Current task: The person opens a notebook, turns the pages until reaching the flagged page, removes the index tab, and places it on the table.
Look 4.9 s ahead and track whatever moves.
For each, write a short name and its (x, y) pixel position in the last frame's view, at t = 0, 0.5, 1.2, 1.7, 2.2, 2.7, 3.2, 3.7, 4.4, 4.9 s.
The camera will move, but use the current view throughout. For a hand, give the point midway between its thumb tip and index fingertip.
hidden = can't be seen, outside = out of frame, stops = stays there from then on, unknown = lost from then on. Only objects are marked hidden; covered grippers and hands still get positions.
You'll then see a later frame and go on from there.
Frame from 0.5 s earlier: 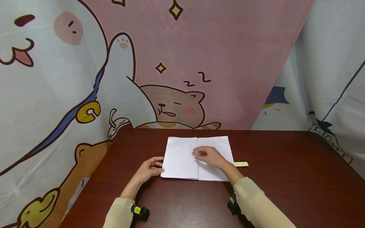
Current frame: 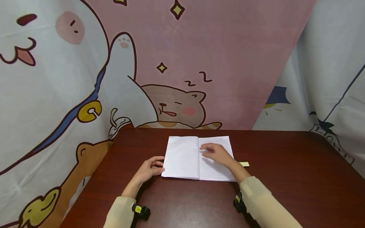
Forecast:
right hand: (205, 153) (213, 149) (218, 147) (222, 145) (227, 144) (232, 143) stops

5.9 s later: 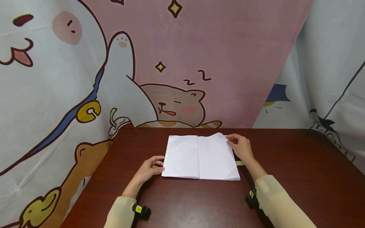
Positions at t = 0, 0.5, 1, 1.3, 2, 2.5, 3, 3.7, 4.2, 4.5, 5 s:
white lined notebook page: (217, 156) (217, 158) (216, 157) (216, 158) (214, 158) (208, 156) (201, 157) (195, 156) (190, 155) (188, 155) (182, 156)
right hand: (232, 140) (225, 143) (220, 146) (221, 147) (217, 148) (213, 149) (210, 151) (206, 151) (203, 151) (202, 152) (199, 154)

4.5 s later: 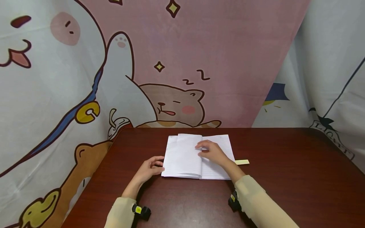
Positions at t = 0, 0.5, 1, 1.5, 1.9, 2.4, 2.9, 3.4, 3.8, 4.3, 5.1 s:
right hand: (201, 151) (198, 154) (197, 155) (201, 152) (207, 149) (214, 147) (221, 145) (227, 144) (229, 143) stops

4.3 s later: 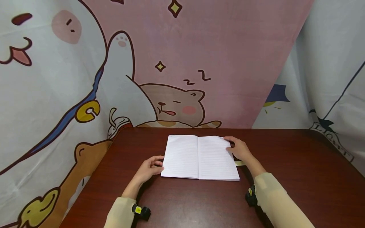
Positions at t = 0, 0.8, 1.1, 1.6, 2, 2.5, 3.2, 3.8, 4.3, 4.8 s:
white lined notebook page: (216, 158) (216, 157) (216, 157) (217, 156) (217, 156) (216, 157) (216, 157) (213, 157) (206, 157) (199, 156)
right hand: (230, 143) (230, 144) (230, 145) (234, 140) (232, 140) (224, 142) (219, 146) (216, 149) (212, 151) (209, 151)

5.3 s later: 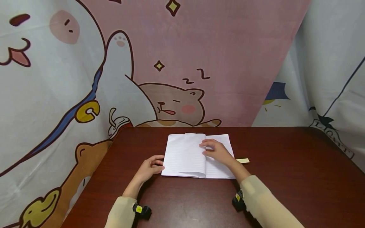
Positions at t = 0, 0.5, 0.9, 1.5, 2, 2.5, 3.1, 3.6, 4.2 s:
white lined notebook page: (193, 153) (189, 153) (184, 154) stops
right hand: (206, 150) (202, 151) (199, 152) (197, 153) (196, 154) (196, 155) (199, 152) (206, 149) (211, 147)

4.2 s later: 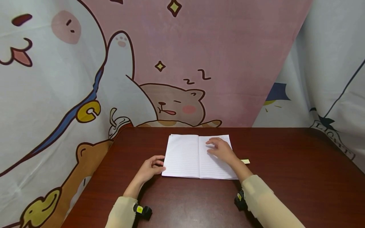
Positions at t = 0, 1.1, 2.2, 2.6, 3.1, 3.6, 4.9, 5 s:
right hand: (212, 147) (218, 146) (226, 143) (231, 142) (232, 142) (231, 138) stops

